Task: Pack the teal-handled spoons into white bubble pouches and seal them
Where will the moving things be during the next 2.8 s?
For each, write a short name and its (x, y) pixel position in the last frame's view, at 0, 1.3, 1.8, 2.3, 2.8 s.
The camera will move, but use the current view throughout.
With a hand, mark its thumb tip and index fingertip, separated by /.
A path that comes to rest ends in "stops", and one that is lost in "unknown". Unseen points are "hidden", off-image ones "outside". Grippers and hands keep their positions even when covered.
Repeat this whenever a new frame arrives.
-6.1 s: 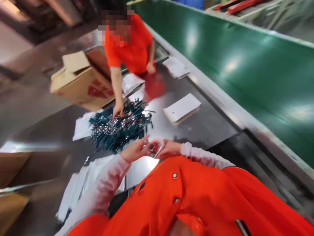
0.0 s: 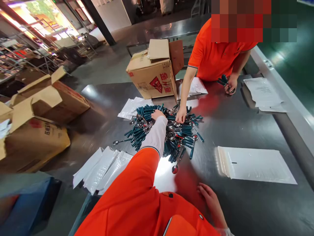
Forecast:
bunch of teal-handled spoons: hidden (160, 234) (175, 227) (172, 213) (174, 199)
right hand: (199, 187)/(198, 184) outside/(145, 219) (156, 221)/(159, 207) (150, 222)/(149, 205) (151, 215)/(154, 198)

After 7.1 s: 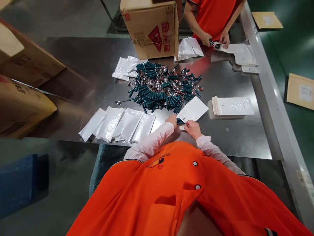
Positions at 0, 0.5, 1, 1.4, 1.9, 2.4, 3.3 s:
white bubble pouch: (192, 111) (198, 127) (178, 126) (177, 132) (176, 133) (175, 128) (175, 129)
bunch of teal-handled spoons: (180, 121) (163, 112) (175, 117) (178, 125) hidden hidden hidden
left hand: (176, 129)/(176, 118) (179, 121)/(182, 116) (192, 112)/(201, 94) (174, 125)/(180, 113) (178, 121)/(177, 119) (139, 96)/(139, 101) (167, 119)/(168, 119)
right hand: (186, 125)/(184, 126) (185, 124)/(185, 115) (169, 122)/(168, 114) (177, 132)/(174, 121) (178, 121)/(176, 120) (181, 119)/(178, 120) (185, 120)/(185, 120)

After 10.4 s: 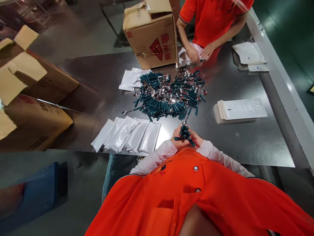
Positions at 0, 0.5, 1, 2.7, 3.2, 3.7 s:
bunch of teal-handled spoons: hidden (185, 132) hidden (183, 123) (182, 121) (184, 125)

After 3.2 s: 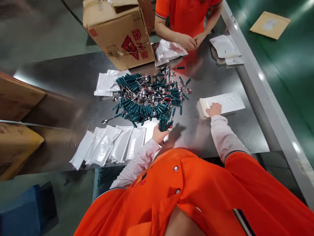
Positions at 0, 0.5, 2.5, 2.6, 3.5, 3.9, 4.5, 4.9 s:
white bubble pouch: (223, 104) hidden (166, 142) (163, 141) (168, 150) (168, 146) (165, 131) (166, 145)
bunch of teal-handled spoons: (164, 125) (168, 128) hidden (155, 130) (171, 141) (165, 136) hidden hidden
left hand: (168, 131)/(164, 130) (171, 136)/(170, 130) (158, 133)/(164, 116) (151, 123)/(148, 108) (166, 144)/(169, 139) (158, 136)/(161, 134) (151, 128)/(154, 128) (165, 127)/(165, 126)

